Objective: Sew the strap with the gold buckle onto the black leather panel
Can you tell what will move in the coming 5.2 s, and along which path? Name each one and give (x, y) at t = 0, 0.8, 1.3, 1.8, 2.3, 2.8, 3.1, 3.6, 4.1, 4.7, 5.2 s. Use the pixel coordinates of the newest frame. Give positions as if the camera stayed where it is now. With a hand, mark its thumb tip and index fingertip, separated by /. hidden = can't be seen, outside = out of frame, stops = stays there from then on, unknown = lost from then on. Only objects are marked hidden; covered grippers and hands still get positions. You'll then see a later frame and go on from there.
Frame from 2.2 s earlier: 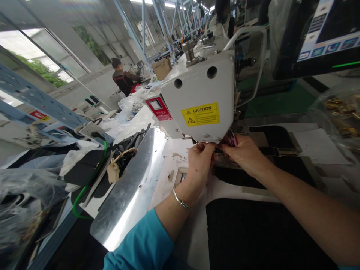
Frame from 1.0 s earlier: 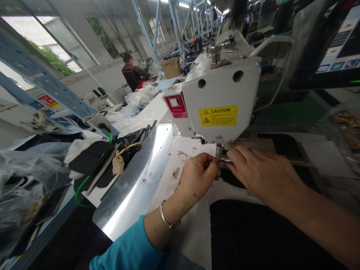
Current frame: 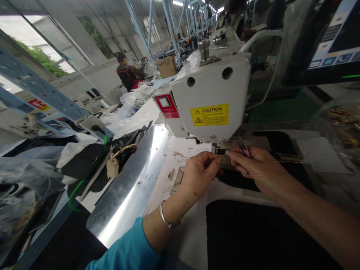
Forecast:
pink thread snips: (245, 151) (234, 141) (235, 141) (236, 141) (239, 142) (299, 223) hidden hidden hidden (235, 141) (234, 142)
black strap with gold buckle: (272, 157) (271, 155) (272, 155) (271, 155) (274, 157) (261, 152) (261, 152) (261, 152) (234, 152) hidden hidden
left hand: (222, 160)/(222, 162) (221, 146)/(220, 150) (222, 145)/(220, 151) (221, 145)/(219, 151) (218, 148)/(218, 150) (266, 238)/(265, 232) (246, 210)/(256, 217) (218, 181)/(223, 183) (216, 158)/(220, 155) stops
right hand: (225, 153)/(231, 158) (219, 144)/(222, 145) (219, 144)/(225, 146) (221, 146)/(223, 144) (225, 147)/(229, 150) (271, 228)/(278, 235) (340, 143)/(317, 138) outside unknown

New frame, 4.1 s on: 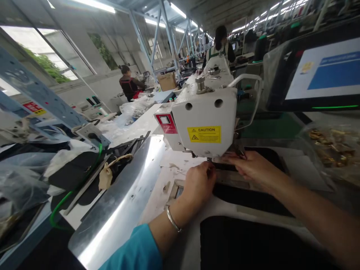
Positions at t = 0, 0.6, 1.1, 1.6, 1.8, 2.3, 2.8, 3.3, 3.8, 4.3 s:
pink thread snips: hidden (228, 157) (227, 158) (226, 159) (226, 159) (284, 164) (275, 159) (229, 158) stops
black strap with gold buckle: (227, 167) hidden hidden hidden hidden (245, 171) (245, 171) (217, 166) stops
left hand: (211, 172)/(214, 169) (211, 170)/(214, 167) (210, 169)/(213, 167) (211, 168)/(213, 166) (211, 167)/(213, 165) (223, 190)/(225, 188) (202, 174)/(207, 172) (201, 160)/(203, 159) stops

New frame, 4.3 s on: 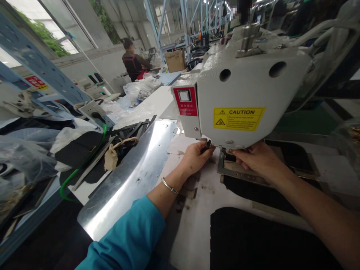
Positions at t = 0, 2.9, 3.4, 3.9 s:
pink thread snips: (248, 151) (309, 145) hidden hidden
black strap with gold buckle: (231, 157) (271, 166) (265, 164) (265, 164)
left hand: (213, 150)/(215, 150) (217, 168)/(220, 172) unknown
right hand: (232, 151)/(236, 155) (282, 146)/(280, 152) (264, 126)/(270, 134) (282, 144)/(274, 139)

